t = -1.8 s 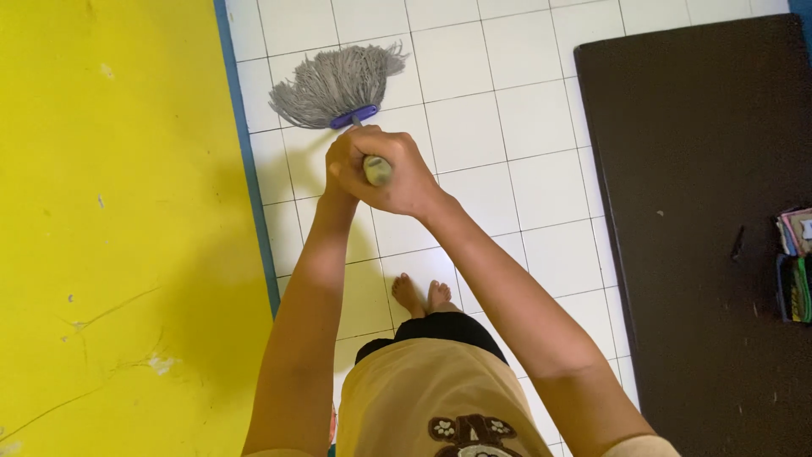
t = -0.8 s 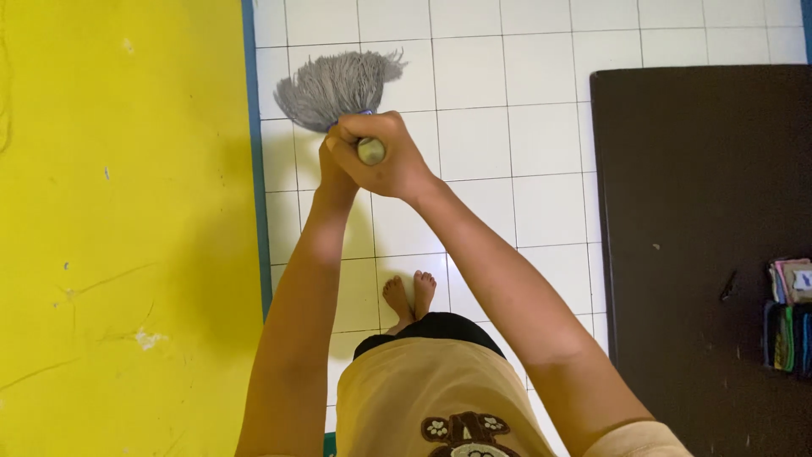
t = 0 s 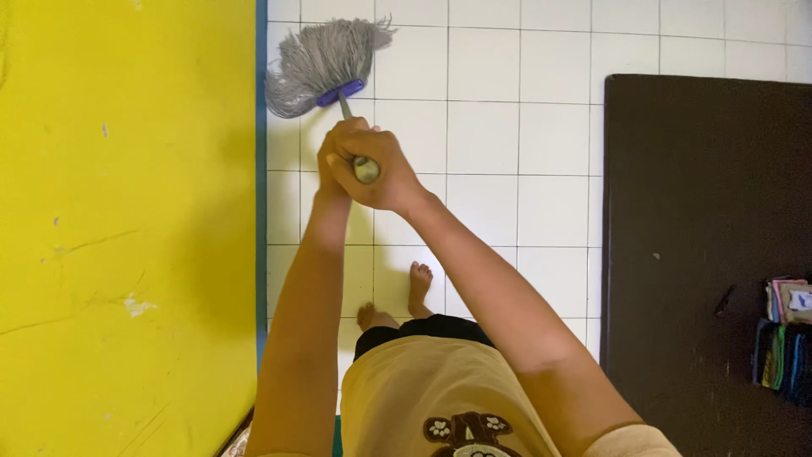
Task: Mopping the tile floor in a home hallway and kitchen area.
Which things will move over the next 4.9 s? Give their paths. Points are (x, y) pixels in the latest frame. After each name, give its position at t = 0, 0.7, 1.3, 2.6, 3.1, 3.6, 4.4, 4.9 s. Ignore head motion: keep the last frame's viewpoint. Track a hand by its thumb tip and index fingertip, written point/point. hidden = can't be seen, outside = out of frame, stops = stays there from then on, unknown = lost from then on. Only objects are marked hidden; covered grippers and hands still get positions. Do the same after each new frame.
grey string mop with purple clamp: (340, 93) (293, 144) (290, 216) (357, 262) (410, 309) (447, 293) (519, 283) (531, 277)
left hand: (372, 131)/(361, 146) (341, 189)/(327, 204) (340, 255)/(319, 273) (397, 292)/(378, 302) (441, 340)/(418, 351) (451, 330)/(430, 336) (500, 343)/(479, 341) (525, 335)/(501, 334)
right hand: (333, 161)/(354, 168) (291, 224)/(309, 235) (281, 309)/(296, 322) (352, 345)/(372, 366) (399, 402)/(418, 424) (414, 386)/(429, 405) (465, 387)/(472, 409) (493, 367)/(493, 387)

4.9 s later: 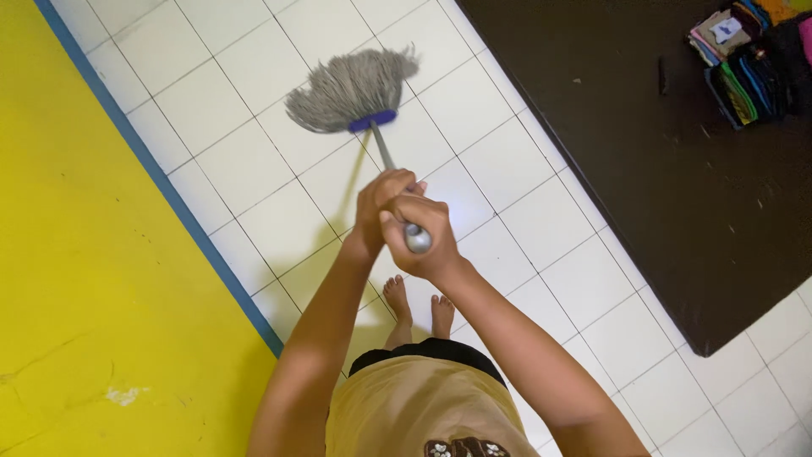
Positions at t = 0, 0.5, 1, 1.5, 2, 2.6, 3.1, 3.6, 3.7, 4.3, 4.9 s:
grey string mop with purple clamp: (372, 122) (389, 98) (417, 109) (427, 64) (464, 64) outside (526, 12) outside outside (571, 61) (556, 76)
left hand: (423, 183)/(404, 196) (421, 181)/(402, 185) (465, 194)/(448, 202) (469, 141)/(448, 150) (502, 146)/(483, 158) (490, 116)/(478, 116) (568, 112)/(547, 116) (529, 78)/(516, 76) (535, 82)/(519, 83) (624, 135)/(605, 131) (572, 164)/(567, 159)
right hand: (388, 216)/(400, 231) (381, 206)/(392, 219) (438, 217)/(451, 237) (447, 153)/(458, 170) (481, 158)/(496, 179) (478, 126)/(491, 134) (562, 112)/(575, 118) (521, 76)/(538, 89) (529, 83)/(542, 99) (658, 114)/(668, 139) (588, 181)/(598, 196)

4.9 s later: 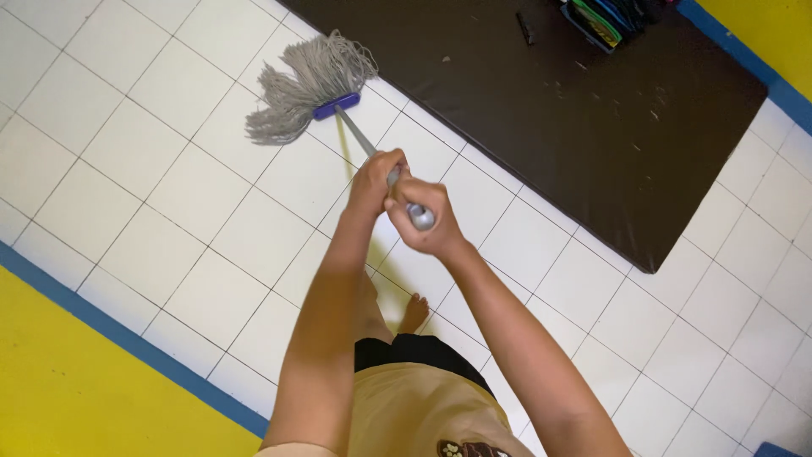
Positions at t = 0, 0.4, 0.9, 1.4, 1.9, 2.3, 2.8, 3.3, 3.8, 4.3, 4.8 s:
grey string mop with purple clamp: (336, 107) (346, 187) (327, 203) (287, 285) (242, 333) (236, 423) (195, 373) (202, 417) (171, 399) (168, 410) (94, 412)
left hand: (407, 174)/(401, 170) (439, 221)/(428, 227) (416, 223)/(404, 227) (385, 276)/(373, 276) (343, 336)/(337, 331) (350, 396)/(344, 397) (315, 360)/(310, 360) (347, 367)/(342, 370) (298, 328)/(293, 333) (316, 339)/(314, 341) (240, 335)/(236, 343)
right hand: (393, 204)/(407, 216) (428, 274)/(449, 287) (405, 280)/(424, 291) (367, 340)/(392, 347) (334, 417)/(346, 420) outside (311, 443)/(330, 441) outside (307, 403)/(322, 394) (346, 413)/(360, 400) (249, 401)/(258, 390)

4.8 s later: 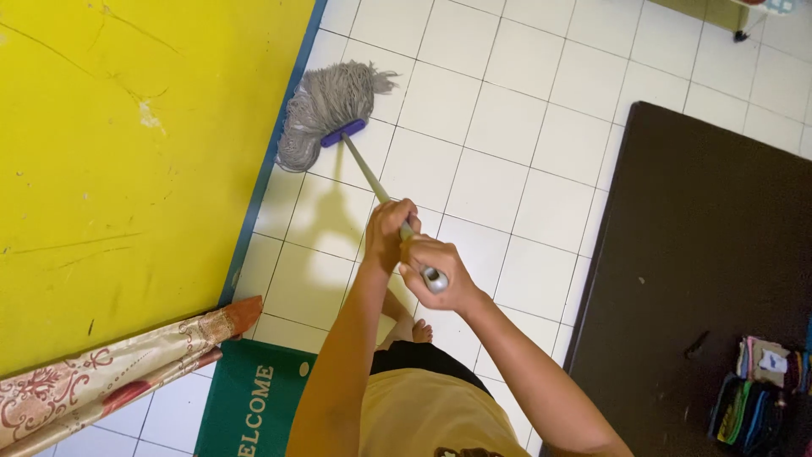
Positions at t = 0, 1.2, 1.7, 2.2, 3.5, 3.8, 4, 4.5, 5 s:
grey string mop with purple clamp: (344, 133) (339, 176) (368, 218) (368, 229) (350, 365) (327, 345) (334, 372) (346, 436) (349, 423)
left hand: (414, 218)/(409, 218) (428, 234)/(421, 231) (453, 277)/(452, 276) (454, 272)/(454, 274) (450, 370)/(449, 376) (432, 369)/(430, 371) (428, 389)/(426, 392) (454, 442)/(442, 444) (416, 417)/(412, 419)
right hand: (406, 267)/(423, 273) (435, 286)/(456, 290) (480, 353)/(496, 355) (482, 340)/(503, 339) outside (460, 456)/outside outside outside outside

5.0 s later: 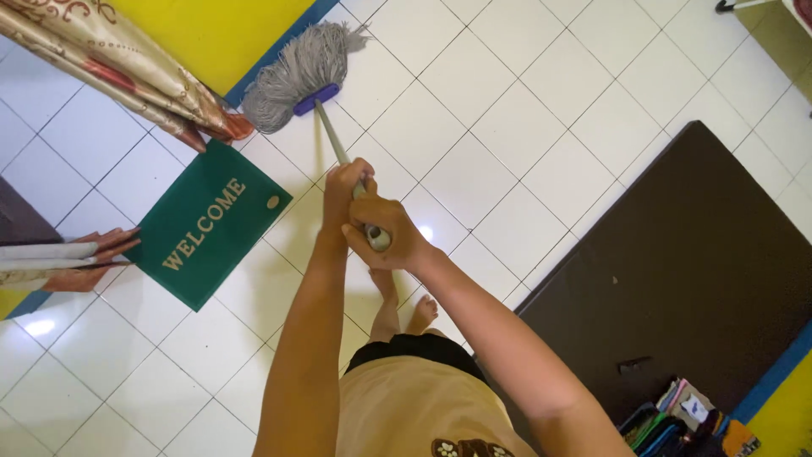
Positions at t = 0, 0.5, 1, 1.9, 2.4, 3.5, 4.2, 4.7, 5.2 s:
grey string mop with purple clamp: (316, 100) (334, 159) (357, 176) (393, 190) (397, 182) (404, 191) (430, 248) (449, 282) (470, 330)
left hand: (371, 178)/(368, 175) (380, 263)/(383, 258) (424, 266)/(422, 262) (441, 292)/(440, 287) (435, 285)/(437, 277) (419, 248)/(413, 242) (434, 312)/(436, 308) (448, 367)/(448, 365) (461, 391)/(461, 386)
right hand: (349, 231)/(367, 235) (361, 342)/(379, 351) (416, 330)/(429, 338) (440, 369)/(448, 374) (420, 347)/(423, 354) (380, 287)/(392, 303) (416, 361)/(418, 378) (433, 447)/outside outside

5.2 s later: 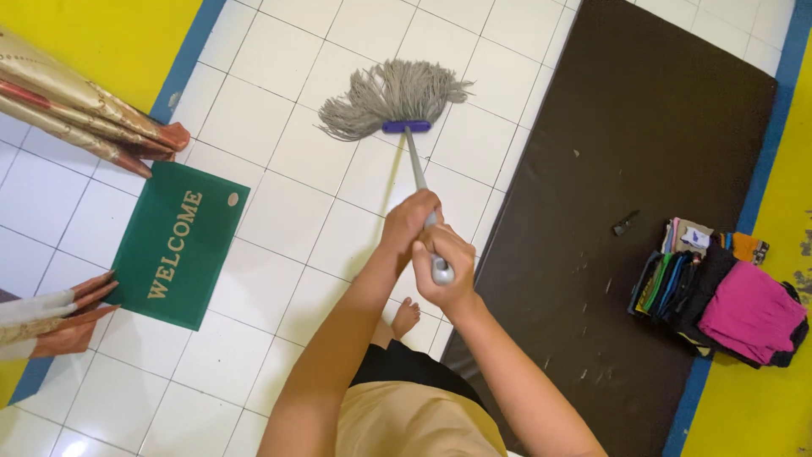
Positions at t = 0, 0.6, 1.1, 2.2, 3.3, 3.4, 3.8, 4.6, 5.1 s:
grey string mop with purple clamp: (407, 127) (418, 154) (419, 138) (428, 234) (424, 300) (404, 322) (360, 286) (322, 366) (285, 381)
left hand: (437, 218)/(435, 213) (448, 262)/(445, 255) (442, 229)/(442, 226) (452, 322)/(448, 319) (474, 380)/(468, 378) (475, 389)/(467, 389) (425, 339)/(420, 340) (397, 404)/(394, 407) (362, 402)/(356, 397)
right hand: (421, 240)/(425, 253) (432, 293)/(440, 311) (424, 265)/(429, 279) (432, 380)/(438, 400) outside outside (409, 440)/(428, 453) outside outside

